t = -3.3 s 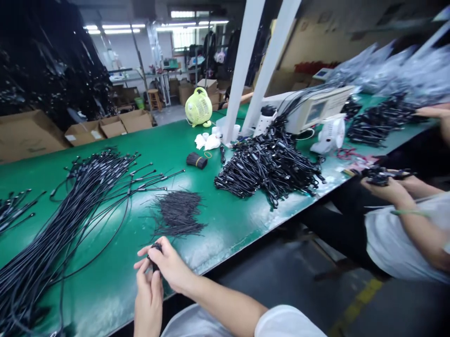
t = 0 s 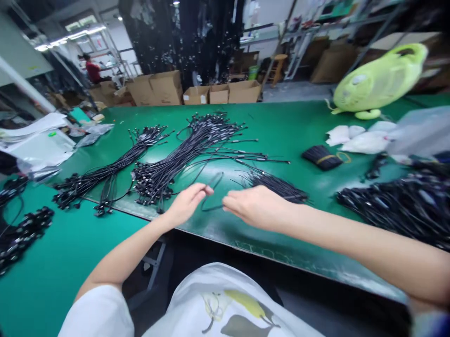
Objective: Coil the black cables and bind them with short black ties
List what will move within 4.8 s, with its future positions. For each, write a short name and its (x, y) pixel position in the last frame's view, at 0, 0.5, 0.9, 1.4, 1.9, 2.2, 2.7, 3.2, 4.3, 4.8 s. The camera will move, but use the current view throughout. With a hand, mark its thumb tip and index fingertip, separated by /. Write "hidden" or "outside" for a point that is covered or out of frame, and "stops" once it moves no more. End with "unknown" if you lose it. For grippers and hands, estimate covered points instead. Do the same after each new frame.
black cable: (210, 192) (194, 180) (206, 184) (222, 199) (221, 200) (219, 207) (224, 205) (230, 215) (232, 210) (236, 217)
left hand: (203, 190)/(206, 191) (168, 181)/(176, 173) (193, 184)/(199, 186) (210, 191)/(218, 207) (205, 193)/(214, 207) (200, 196)/(202, 219) (219, 207)/(222, 225) (225, 209)/(225, 232) (235, 228)/(233, 223) (238, 228)/(241, 232)
right hand: (230, 206)/(237, 207) (263, 180)/(258, 179) (243, 221)/(252, 223) (231, 188)/(227, 196) (237, 190)/(232, 197) (230, 188)/(228, 201) (228, 188)/(221, 194) (232, 194)/(224, 201) (233, 206)/(229, 196) (231, 199)/(231, 203)

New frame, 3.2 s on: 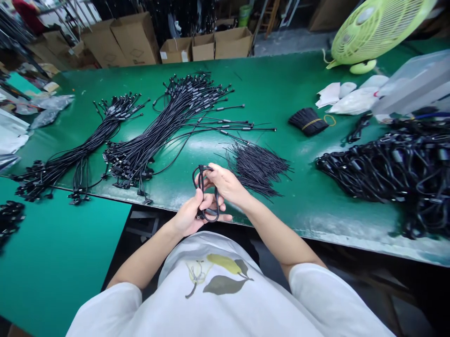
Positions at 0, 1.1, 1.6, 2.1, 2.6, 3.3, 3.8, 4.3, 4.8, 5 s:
black cable: (207, 194) (212, 186) (215, 194) (215, 193) (217, 210) (229, 208) (220, 196) (227, 190) (212, 198) (210, 202)
short black tie: hidden hidden hidden hidden hidden hidden (286, 149) (243, 181) hidden hidden
left hand: (202, 187)/(203, 210) (216, 203)/(215, 198) (216, 205)/(221, 207) (216, 191)/(221, 202) (221, 206)/(216, 217) (226, 211)/(221, 218) (220, 203)/(218, 210) (228, 195)/(231, 189) (215, 197)/(220, 188) (215, 197)/(220, 191)
right hand: (207, 171)/(202, 179) (210, 184)/(208, 172) (208, 176)/(210, 179) (217, 171)/(218, 166) (229, 203)/(225, 192) (243, 192)/(241, 194) (293, 152)/(287, 154) (252, 179)/(250, 183) (217, 204)/(214, 201) (217, 204)/(210, 199)

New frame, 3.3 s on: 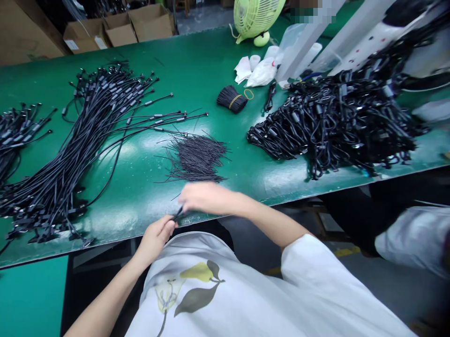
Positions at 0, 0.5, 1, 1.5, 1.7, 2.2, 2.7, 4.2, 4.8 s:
black cable: (178, 214) (162, 208) (165, 200) (157, 212) (156, 217) (151, 213) (145, 209) (159, 214) (158, 203)
short black tie: hidden (215, 134) (182, 182) hidden hidden hidden hidden hidden hidden
left hand: (175, 220)/(175, 227) (162, 217)/(167, 222) (164, 209)/(171, 196) (159, 210)/(166, 196) (160, 209)/(167, 198) (162, 220)/(170, 206) (128, 211)/(152, 208) (154, 209)/(165, 209) (147, 213)/(150, 193)
right hand: (185, 194)/(186, 194) (220, 136)/(218, 138) (188, 178)/(190, 181) (158, 220)/(158, 216) (158, 221)/(153, 214) (159, 217)/(167, 219) (146, 205)/(156, 209) (160, 216)/(160, 201) (172, 199)/(166, 193)

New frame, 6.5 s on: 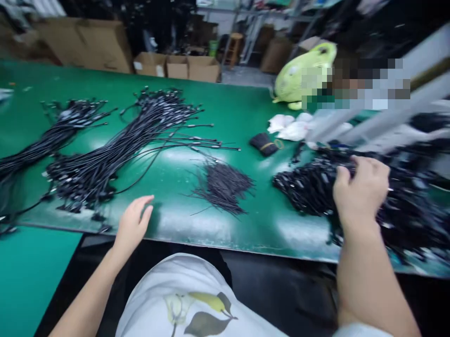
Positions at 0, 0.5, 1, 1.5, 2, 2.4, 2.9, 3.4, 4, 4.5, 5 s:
black cable: hidden hidden (126, 167) (118, 169) (117, 164) (82, 128) (121, 216) (103, 205) (123, 207) (141, 221) (149, 215)
left hand: (150, 208)/(153, 199) (100, 189)/(99, 184) (105, 196)/(107, 193) (109, 204)/(117, 199) (60, 217)/(78, 215) outside/(19, 240) (126, 225)/(136, 229) (52, 222)/(69, 208) (107, 204)/(120, 197) (137, 218)/(144, 224) (125, 206)/(143, 215)
right hand: (332, 165)/(334, 155) (167, 160)/(162, 154) (160, 149)/(155, 142) (125, 160)/(124, 162) (162, 126)/(163, 131) (155, 51)/(158, 60) (142, 215)/(152, 208) (177, 211)/(181, 211) (165, 226)/(173, 227) (153, 244)/(162, 246) (159, 197)/(159, 205)

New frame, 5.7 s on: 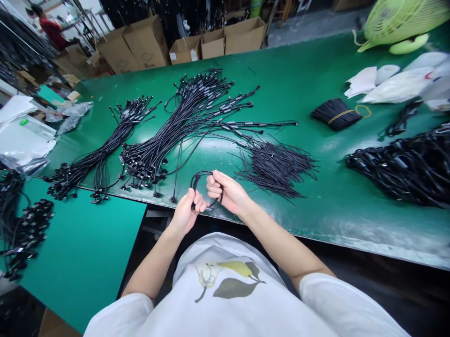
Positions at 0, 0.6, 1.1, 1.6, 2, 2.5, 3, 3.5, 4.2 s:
black cable: (206, 189) (207, 201) (205, 209) (207, 214) (216, 211) (224, 217) (227, 213) (227, 211) (227, 209)
left hand: (192, 186)/(195, 203) (208, 203)/(209, 202) (210, 229)/(217, 211) (217, 233)/(222, 215) (221, 230)/(228, 220) (224, 253)/(243, 239) (233, 239)/(239, 235) (229, 220)/(233, 230) (226, 215)/(221, 227)
right hand: (212, 173)/(213, 185) (196, 192)/(191, 201) (196, 199)/(189, 207) (193, 203)/(197, 217) (205, 199)/(202, 209) (222, 196)/(213, 206) (215, 195)/(211, 198) (216, 188)/(220, 192) (227, 224)/(220, 213)

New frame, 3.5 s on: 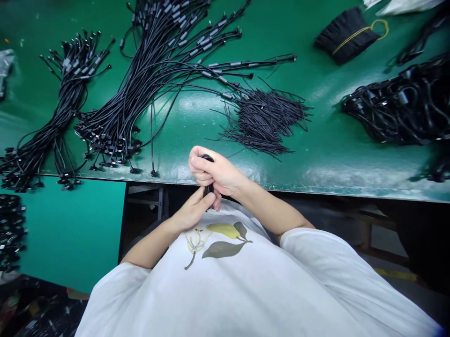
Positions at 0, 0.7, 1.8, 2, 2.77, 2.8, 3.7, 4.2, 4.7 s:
black cable: (208, 180) (209, 177) (225, 167) (225, 167) (217, 162) (217, 162) (207, 164) (211, 170) (225, 167)
left hand: (211, 189)/(217, 197) (209, 184)/(205, 195) (219, 177)/(220, 185) (218, 178)/(219, 186) (213, 173)/(217, 179) (213, 172)/(217, 179) (197, 167)/(201, 173) (199, 172)/(206, 170) (217, 180)/(223, 189)
right hand: (190, 157)/(198, 160) (209, 193)/(202, 182) (235, 164)/(233, 160) (235, 162)/(231, 159) (232, 152)/(222, 145) (231, 152)/(221, 147) (218, 162)/(208, 159) (225, 166)/(219, 169) (223, 173)/(211, 176)

